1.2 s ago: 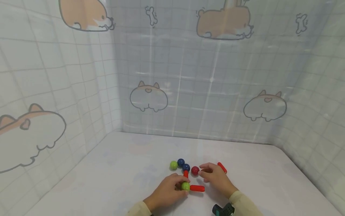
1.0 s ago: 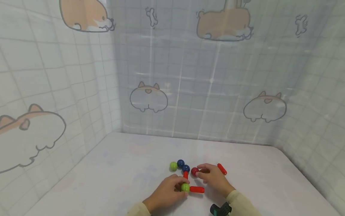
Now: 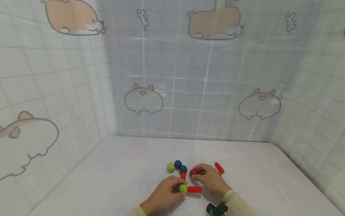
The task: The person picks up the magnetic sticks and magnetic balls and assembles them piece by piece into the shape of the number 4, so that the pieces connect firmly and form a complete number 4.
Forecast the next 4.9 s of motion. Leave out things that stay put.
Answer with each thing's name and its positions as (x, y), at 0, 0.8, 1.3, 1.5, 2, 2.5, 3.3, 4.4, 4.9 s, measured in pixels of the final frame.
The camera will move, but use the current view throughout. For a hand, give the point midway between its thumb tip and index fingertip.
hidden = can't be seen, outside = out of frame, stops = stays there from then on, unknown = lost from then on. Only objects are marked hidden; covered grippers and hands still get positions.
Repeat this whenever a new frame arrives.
red magnetic ball: (193, 172) (199, 177) (204, 181) (203, 181) (206, 182) (206, 183) (207, 189) stops
right hand: (187, 175) (193, 180) (196, 183) (197, 182) (198, 183) (200, 181) (200, 188) stops

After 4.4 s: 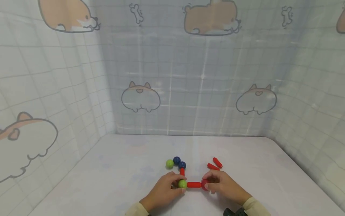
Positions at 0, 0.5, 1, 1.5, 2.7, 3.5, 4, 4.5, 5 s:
right hand: (198, 184) (200, 183) (213, 170) (214, 169) (210, 172) (210, 173) (212, 171) (209, 168) (210, 172)

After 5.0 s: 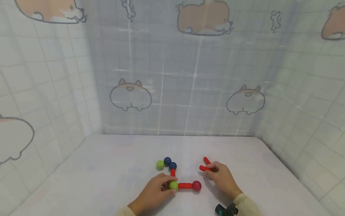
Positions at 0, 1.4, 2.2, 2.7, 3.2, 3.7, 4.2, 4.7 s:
red magnetic stick: (205, 169) (202, 171) (205, 170) (208, 169) (208, 170) (204, 170) (201, 171) (198, 173)
right hand: (200, 172) (198, 172) (201, 169) (202, 166) (202, 166) (199, 167) (196, 168) (192, 171)

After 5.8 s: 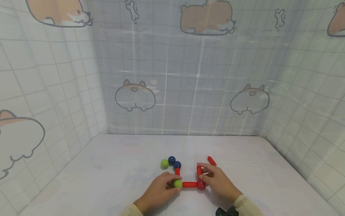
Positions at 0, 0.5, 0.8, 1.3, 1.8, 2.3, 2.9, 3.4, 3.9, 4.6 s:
green magnetic ball: (164, 164) (164, 164) (164, 164) (164, 164) (164, 164) (164, 164) (164, 164) (165, 163) (165, 162) (173, 155)
left hand: (178, 186) (177, 186) (177, 186) (178, 187) (178, 186) (177, 184) (159, 159) (161, 161) (162, 164) (170, 154)
right hand: (193, 172) (192, 179) (192, 179) (193, 175) (194, 174) (193, 181) stops

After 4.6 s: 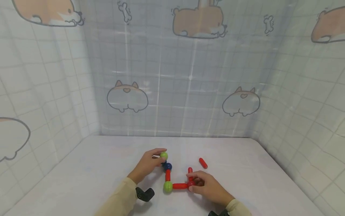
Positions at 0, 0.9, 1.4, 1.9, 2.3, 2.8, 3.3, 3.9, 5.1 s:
green magnetic ball: (164, 156) (178, 155) (185, 159) (187, 161) stops
left hand: (161, 156) (175, 155) (182, 160) (184, 162) (184, 161) (185, 162) (185, 162) (176, 153) (159, 169)

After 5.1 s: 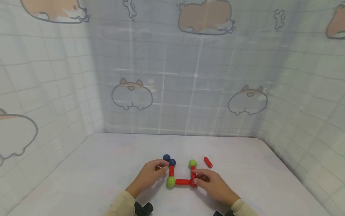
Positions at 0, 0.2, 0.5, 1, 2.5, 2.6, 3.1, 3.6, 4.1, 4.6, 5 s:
red magnetic stick: (208, 162) (208, 162) (208, 162) (208, 162) (210, 161) (210, 161) (211, 165) (208, 172) (205, 176) (204, 181) (204, 182)
left hand: (163, 168) (164, 172) (166, 175) (170, 181) (172, 181) stops
right hand: (188, 178) (191, 177) (200, 171) (211, 163) (205, 165) (205, 164) (207, 163) (202, 169) (199, 175) (198, 179) (198, 180)

